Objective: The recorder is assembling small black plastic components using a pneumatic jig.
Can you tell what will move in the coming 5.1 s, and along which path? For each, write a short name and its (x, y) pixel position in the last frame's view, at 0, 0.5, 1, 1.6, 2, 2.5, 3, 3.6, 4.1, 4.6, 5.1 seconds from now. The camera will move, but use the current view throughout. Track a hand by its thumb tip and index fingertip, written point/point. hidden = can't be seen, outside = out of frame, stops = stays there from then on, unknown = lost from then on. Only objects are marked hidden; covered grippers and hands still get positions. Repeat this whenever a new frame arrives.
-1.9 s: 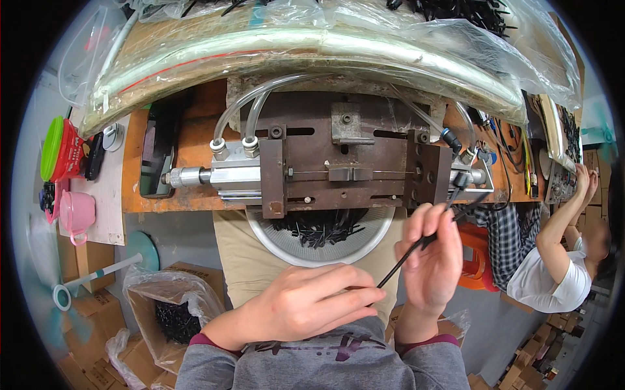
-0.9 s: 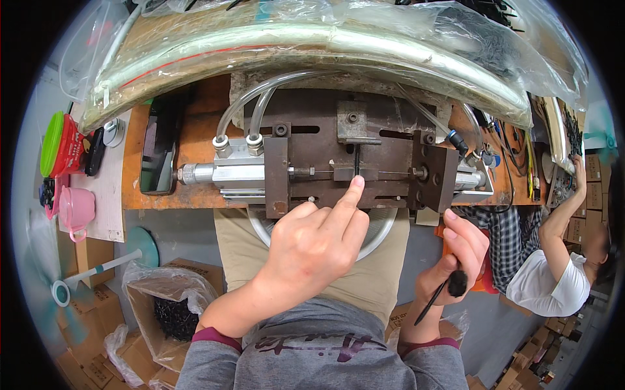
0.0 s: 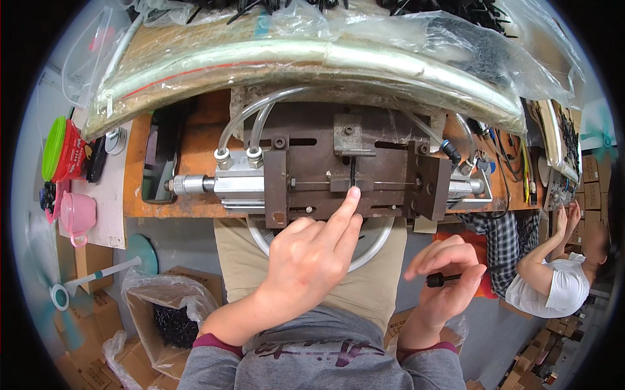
black plastic applicator stem: (442, 280) (400, 234) (349, 187) (353, 176) (350, 179) (351, 170) (351, 172) hidden hidden hidden hidden
black plastic applicator stem: hidden hidden hidden hidden hidden hidden hidden outside (377, 23) (353, 211) (329, 230)
left hand: (343, 237)/(350, 220) (376, 284)/(385, 268) (341, 260)/(345, 245) (345, 239)/(347, 225) (346, 242)/(348, 228) (347, 234)/(350, 219) (347, 237)/(350, 225) (369, 298)/(376, 247) (367, 304)/(377, 250) (319, 253)/(325, 199) (335, 266)/(337, 238)
right hand: (486, 272)/(427, 252) (409, 226)/(390, 166) (504, 43)/(494, 19) (448, 56)/(450, 29) (453, 44)/(458, 26) (425, 53)/(419, 22) (403, 32)/(393, 23) (394, 18)/(396, 3) (392, 32)/(394, 22) (394, 164)/(388, 146) (394, 105)/(362, 80)

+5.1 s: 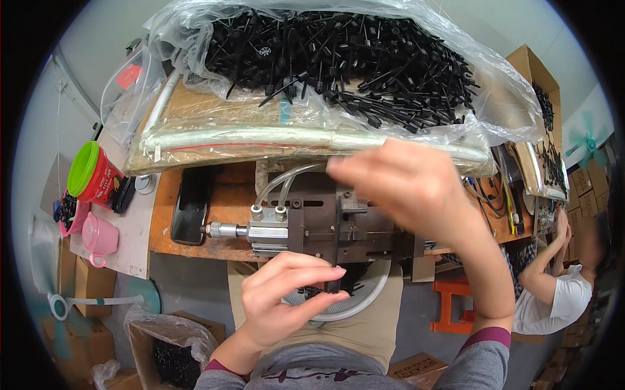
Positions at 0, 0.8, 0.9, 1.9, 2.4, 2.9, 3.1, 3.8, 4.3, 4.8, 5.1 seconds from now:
black plastic applicator stem: (335, 259) (352, 227) (352, 227) (352, 234) (350, 237) hidden hidden hidden hidden hidden hidden
bunch of black plastic stems: hidden (413, 65) (440, 62) (426, 237) (399, 268) (431, 260) (425, 270) (405, 236) hidden hidden hidden
black plastic applicator stem: hidden hidden hidden hidden hidden hidden hidden hidden (396, 278) (350, 227) (354, 226)
left hand: (339, 290)/(341, 267) (349, 277)/(351, 265) (351, 278)/(351, 265) (349, 285)/(352, 270) (362, 290)/(370, 269) (349, 281)/(350, 266) (350, 277)/(352, 261) (349, 282)/(351, 268) (347, 276)/(350, 262) (339, 334)/(340, 315) (346, 342)/(349, 307)
right hand: (377, 176)/(355, 162) (402, 69)/(404, 72) (427, 58)/(421, 66) (428, 222)/(416, 231) (405, 248)/(396, 258) (413, 258)/(413, 246) (410, 261)/(412, 246) (389, 266)/(400, 241) (383, 287)/(397, 261) (356, 283)/(353, 263) (359, 275)/(360, 256)

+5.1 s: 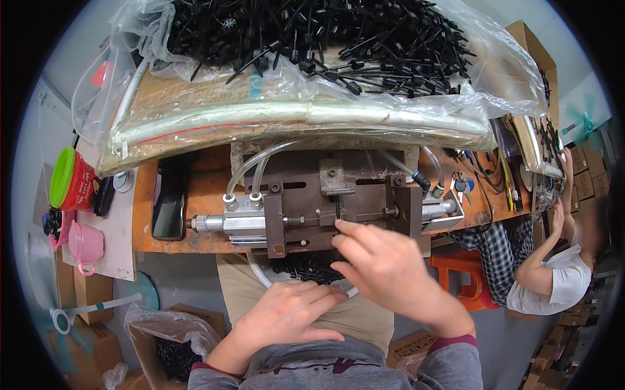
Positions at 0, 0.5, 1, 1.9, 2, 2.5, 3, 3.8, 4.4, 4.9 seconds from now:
bunch of black plastic stems: hidden (340, 72) (321, 75) (383, 178) (384, 196) (442, 243) (399, 277) (428, 261) (418, 247) (420, 263)
black plastic applicator stem: hidden hidden hidden hidden (349, 252) (335, 209) (334, 227) hidden hidden hidden
black plastic applicator stem: hidden hidden hidden hidden hidden hidden hidden hidden (351, 274) (337, 209)
left hand: (339, 334)/(339, 296) (339, 334)/(336, 301) (342, 336)/(339, 306) (345, 282)/(339, 247) (341, 292)/(343, 270) (340, 262)/(339, 248) (363, 306)/(362, 273) (341, 261)/(340, 246) (346, 308)/(345, 281) (341, 262)/(339, 247)
right hand: (347, 263)/(347, 243) (349, 90)/(360, 63) (359, 75)/(346, 64) (369, 178)/(364, 178) (373, 200)/(367, 205) (412, 254)/(410, 247) (405, 253)/(408, 245) (436, 247)/(416, 260) (424, 237)/(394, 218) (429, 252)/(404, 267)

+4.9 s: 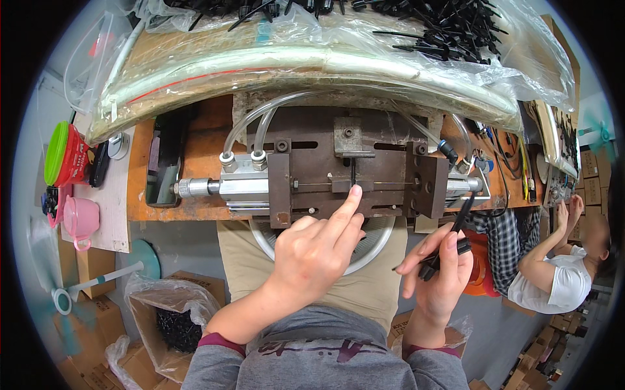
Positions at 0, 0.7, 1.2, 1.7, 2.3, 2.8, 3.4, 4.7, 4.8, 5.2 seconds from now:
bunch of black plastic stems: (444, 247) (433, 236) (448, 262) hidden hidden hidden hidden hidden hidden hidden
black plastic applicator stem: hidden (376, 221) (353, 175) (352, 208) hidden hidden hidden hidden hidden hidden
black plastic applicator stem: hidden hidden hidden (371, 227) (353, 176) hidden hidden hidden hidden hidden
black plastic applicator stem: hidden hidden hidden hidden (433, 244) (383, 219) (352, 173) (359, 255) hidden hidden
bunch of black plastic stems: hidden hidden hidden hidden hidden (442, 37) (412, 38) outside outside (385, 207)
left hand: (355, 235)/(353, 219) (358, 270)/(369, 252) (345, 239)/(350, 219) (369, 278)/(366, 251) (356, 241)/(356, 222) (362, 273)/(379, 255) (349, 235)/(353, 220) (362, 291)/(363, 267) (373, 292)/(374, 254) (393, 257)/(366, 155)
right hand: (455, 235)/(426, 249) (416, 229)/(398, 228) (430, 236)/(430, 223) (405, 233)/(407, 213) (427, 249)/(412, 240) (426, 177)/(418, 163) (431, 50)/(415, 23) outside outside (367, 205)/(356, 201)

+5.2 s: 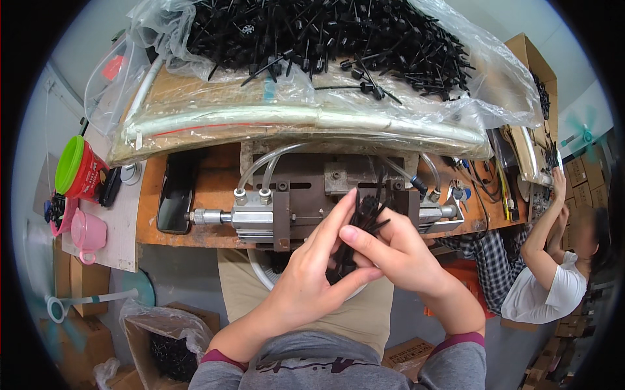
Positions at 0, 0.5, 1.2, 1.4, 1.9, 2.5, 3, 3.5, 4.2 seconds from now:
bunch of black plastic stems: (359, 229) (328, 238) (291, 269) (289, 268) (309, 278) (271, 277) (269, 269) (284, 274) (277, 268)
black plastic applicator stem: hidden (371, 231) (338, 220) (337, 220) (337, 227) hidden hidden hidden hidden
black plastic applicator stem: hidden hidden hidden hidden hidden (346, 256) (338, 211) hidden hidden
black plastic applicator stem: hidden hidden hidden hidden hidden hidden hidden (332, 287) (338, 216)
left hand: (371, 271)/(345, 192) (335, 254)/(335, 233) (307, 273)/(301, 270) (307, 274)/(301, 271) (314, 288)/(313, 280) (293, 272)/(301, 278) (282, 258)/(294, 265) (308, 267)/(320, 257) (290, 259)/(313, 248)
right hand: (346, 229)/(338, 228) (365, 246)/(348, 239) (342, 223)/(321, 245) (342, 222)/(322, 244) (356, 254)/(352, 246) (349, 298)/(350, 273) (344, 265)/(339, 245) (339, 294)/(343, 279) (346, 272)/(339, 254)

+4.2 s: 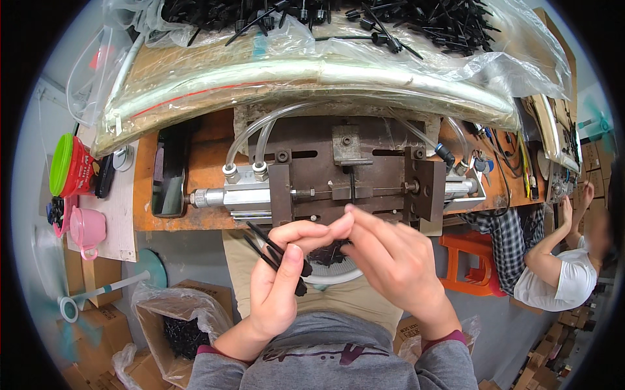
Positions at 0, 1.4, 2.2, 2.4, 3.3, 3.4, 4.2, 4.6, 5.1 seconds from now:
black plastic applicator stem: hidden (357, 241) (352, 185) (354, 181) hidden hidden hidden hidden hidden
black plastic applicator stem: hidden hidden (321, 234) (313, 224) (353, 194) (352, 200) hidden hidden hidden
bunch of black plastic stems: hidden hidden hidden (382, 36) (399, 29) (406, 31) (422, 213) (420, 244) (377, 256)
left hand: (295, 247)/(323, 231) (288, 250)/(320, 210) (314, 279)/(311, 233) (325, 275)/(320, 248) (352, 259)/(351, 243) (337, 260)/(335, 247) (184, 155)/(146, 144) (177, 162)/(136, 155) (350, 286)/(354, 273)
right hand: (361, 255)/(354, 236) (357, 281)/(365, 267) (355, 245)/(360, 237) (360, 233)/(372, 215) (393, 43)/(396, 42) (399, 48)/(402, 53) (414, 212)/(399, 216) (417, 237)/(402, 239) (377, 250)/(359, 252)

